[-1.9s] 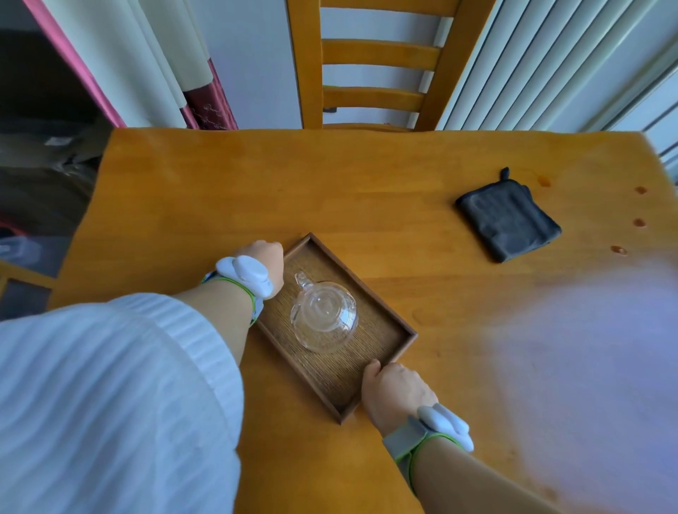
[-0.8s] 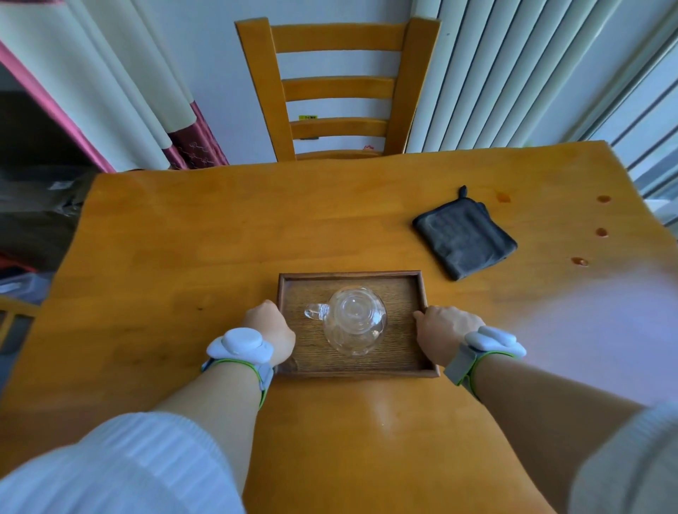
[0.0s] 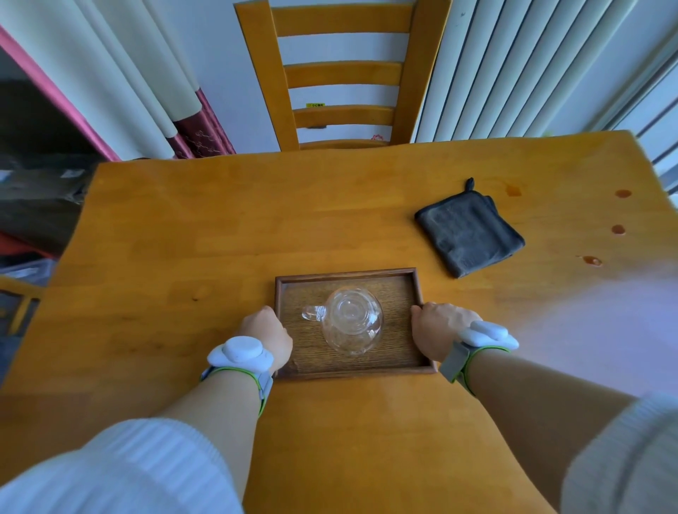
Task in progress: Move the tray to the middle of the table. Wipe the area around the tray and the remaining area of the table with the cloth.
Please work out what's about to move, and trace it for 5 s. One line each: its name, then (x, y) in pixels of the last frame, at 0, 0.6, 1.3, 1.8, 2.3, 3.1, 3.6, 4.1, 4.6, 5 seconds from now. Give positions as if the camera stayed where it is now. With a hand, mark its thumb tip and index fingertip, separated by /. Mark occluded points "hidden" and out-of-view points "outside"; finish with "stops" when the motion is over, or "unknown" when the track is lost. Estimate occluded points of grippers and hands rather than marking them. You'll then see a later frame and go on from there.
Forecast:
dark gray cloth: (468, 232) (468, 232) (468, 232) (468, 232) (464, 228) (600, 262) outside outside outside (669, 297)
left hand: (277, 322)/(269, 324) (350, 261)/(331, 253) (579, 285)/(543, 287) unknown
right hand: (413, 300)/(427, 310) (495, 312)/(499, 291) (664, 315)/(637, 282) (578, 255)/(559, 237) (525, 250)/(506, 239) (639, 235)/(619, 217) outside outside outside outside/(663, 245)

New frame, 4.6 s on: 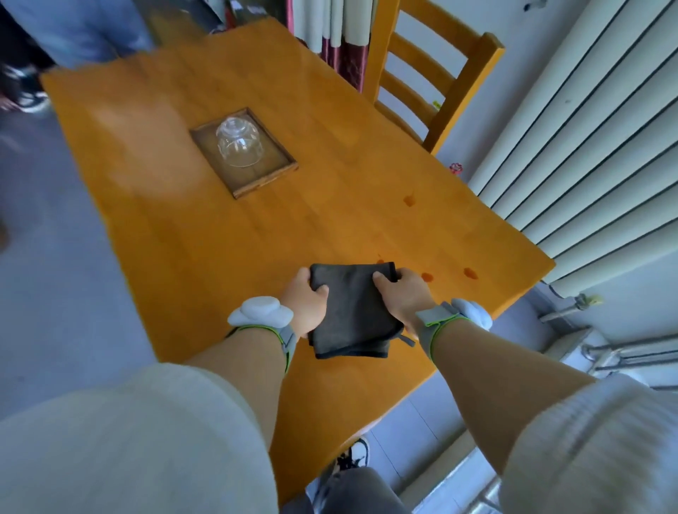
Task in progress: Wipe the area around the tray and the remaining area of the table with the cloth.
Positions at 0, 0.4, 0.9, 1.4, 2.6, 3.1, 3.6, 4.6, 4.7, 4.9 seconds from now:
dark gray cloth: (354, 309) (366, 296) (389, 273) (384, 265) (395, 250) (393, 238) (413, 237) (402, 217) (410, 218) (417, 197)
left hand: (325, 281)/(319, 279) (339, 293)/(333, 279) (371, 276)/(360, 270) (353, 292)/(328, 256) (358, 315)/(326, 260) (358, 315)/(325, 260) (367, 286)/(328, 245) (379, 253)/(336, 211) stops
right hand: (378, 269)/(386, 277) (383, 251)/(392, 257) (399, 244)/(403, 228) (363, 273)/(372, 241) (375, 255)/(370, 228) (373, 242)/(367, 218) (394, 240)/(390, 214) (385, 217)/(378, 195) (397, 220)/(385, 199) (401, 198)/(393, 178)

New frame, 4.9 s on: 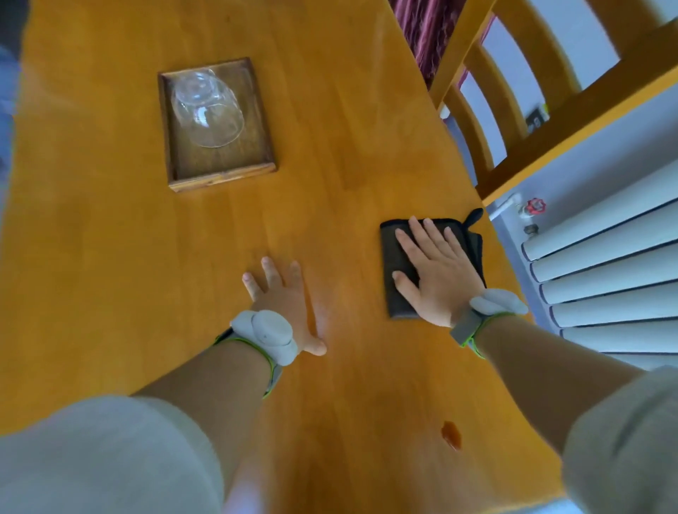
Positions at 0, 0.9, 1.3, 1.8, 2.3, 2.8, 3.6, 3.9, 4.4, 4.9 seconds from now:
dark gray cloth: (431, 267) (400, 219) (406, 261) (373, 273) (381, 262) (378, 296) (350, 389) (374, 432) (459, 432) (458, 449)
left hand: (324, 349)/(292, 258) (323, 350)/(295, 256) (322, 347)/(293, 255) (324, 349)/(292, 259) (286, 390)/(254, 291) (277, 399)/(250, 299) (292, 488)/(249, 375) (321, 507)/(292, 380) (351, 505)/(356, 368) (349, 504)/(355, 371)
right hand: (396, 269)/(402, 230) (363, 218)/(379, 184) (375, 268)/(373, 228) (337, 280)/(341, 238) (345, 262)/(361, 224) (342, 302)/(343, 258) (309, 393)/(323, 339) (333, 437)/(347, 379) (419, 432)/(428, 377) (420, 457)/(421, 398)

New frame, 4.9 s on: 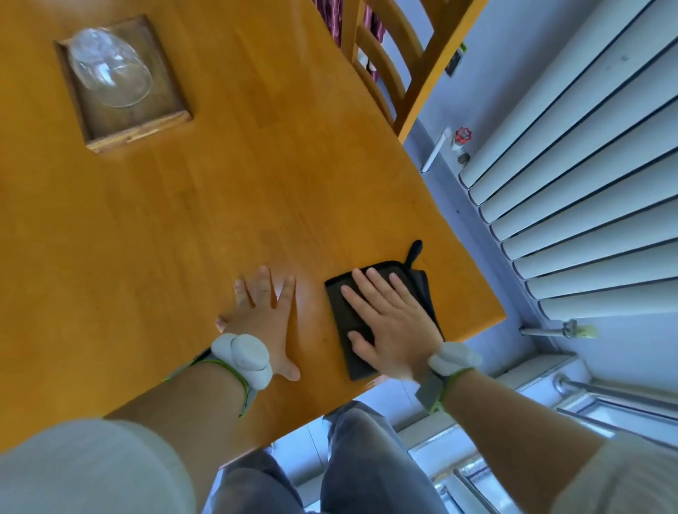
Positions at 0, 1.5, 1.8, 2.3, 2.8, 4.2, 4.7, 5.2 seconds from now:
dark gray cloth: (382, 317) (397, 269) (383, 261) (396, 279) (365, 290) (267, 283) (224, 332) (176, 346)
left hand: (298, 377)/(289, 275) (335, 330)/(304, 245) (333, 334)/(300, 249) (305, 369)/(268, 283) (265, 390)/(217, 307) (197, 413)/(129, 343) (159, 410)/(94, 335) (71, 415)/(26, 323)
right hand: (352, 330)/(348, 286) (370, 281)/(362, 240) (347, 263)/(356, 224) (361, 284)/(363, 243) (334, 302)/(331, 260) (229, 299)/(230, 256) (182, 364)/(182, 307) (123, 357)/(152, 306)

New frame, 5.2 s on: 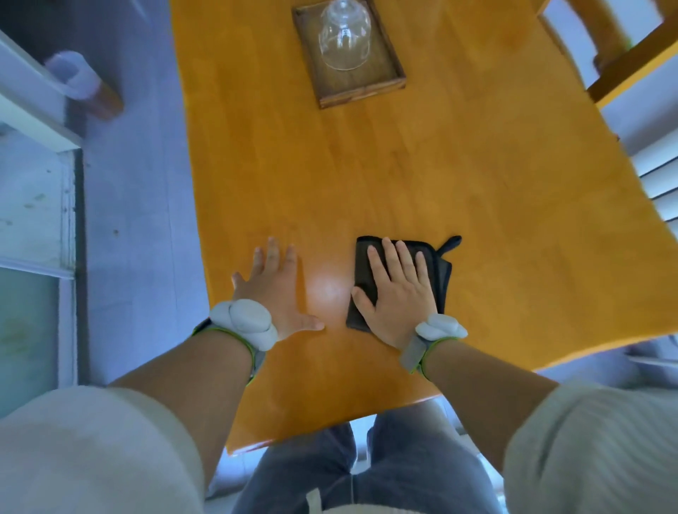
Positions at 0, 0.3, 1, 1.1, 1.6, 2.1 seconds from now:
dark gray cloth: (398, 284) (377, 295) (294, 318) (293, 321) (304, 304) (235, 310)
left hand: (324, 322)/(290, 239) (297, 325)/(262, 236) (221, 328)/(231, 238) (217, 320)/(231, 231) (214, 238)/(236, 167) (173, 119)/(208, 87)
right hand: (355, 284)/(375, 246) (333, 292)/(354, 254) (254, 300)/(297, 271) (254, 300)/(296, 273) (286, 280)/(306, 273) (256, 282)/(276, 274)

